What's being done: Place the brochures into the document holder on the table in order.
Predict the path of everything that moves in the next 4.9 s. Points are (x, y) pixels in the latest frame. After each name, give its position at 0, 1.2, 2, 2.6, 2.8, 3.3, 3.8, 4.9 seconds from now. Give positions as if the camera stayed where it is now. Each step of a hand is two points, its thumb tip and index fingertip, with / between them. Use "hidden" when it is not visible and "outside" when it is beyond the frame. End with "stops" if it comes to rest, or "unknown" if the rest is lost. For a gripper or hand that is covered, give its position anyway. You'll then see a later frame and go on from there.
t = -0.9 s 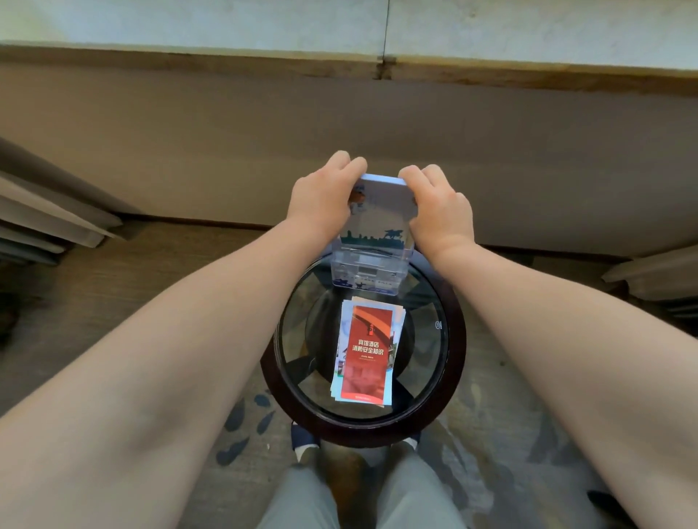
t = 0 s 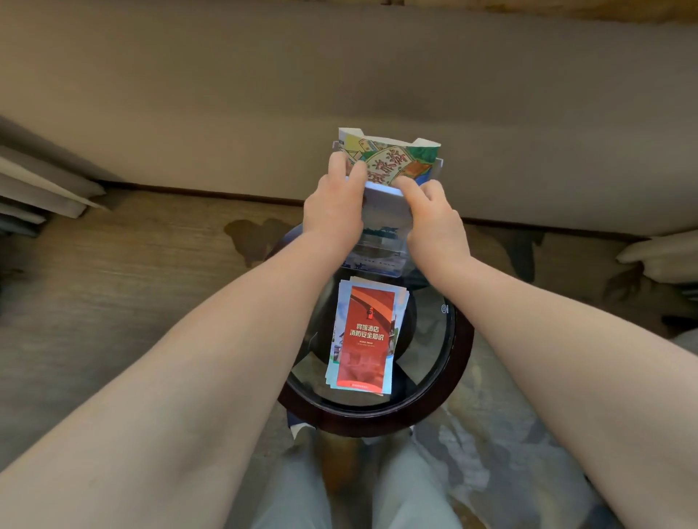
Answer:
white booklets with teal skyline cover: (384, 218) (382, 180) stops
brochure stack with red leaflet on top: (366, 337) (366, 337) (368, 336) (371, 353) (372, 359) (372, 328) (379, 237) (381, 213)
left hand: (349, 210)/(356, 176) (361, 331)/(342, 300) (351, 314)/(354, 281) (363, 338)/(338, 316) (355, 337)/(335, 321) (365, 311)/(339, 252) (355, 221)/(366, 202) (360, 191)/(359, 181)
right hand: (412, 224)/(398, 182) (379, 343)/(393, 307) (388, 328)/(385, 271) (375, 345)/(398, 339) (384, 352)/(400, 341) (385, 324)/(397, 287) (404, 241)/(404, 174) (411, 214)/(401, 193)

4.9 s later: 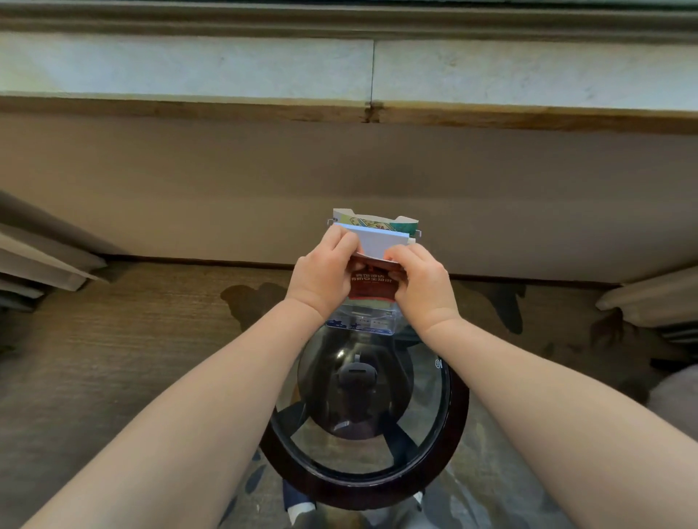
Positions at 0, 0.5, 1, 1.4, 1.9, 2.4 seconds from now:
brochure stack with red leaflet on top: (372, 279) (372, 302) (374, 298) stops
left hand: (353, 262)/(351, 254) (358, 287)/(355, 278) (361, 316)/(364, 259) (365, 316)/(365, 258) (339, 317)/(326, 256) (339, 325)/(328, 275)
right hand: (398, 279)/(388, 262) (383, 302)/(384, 286) (386, 319)/(388, 268) (384, 322)/(395, 267) (397, 331)/(414, 273) (390, 345)/(404, 292)

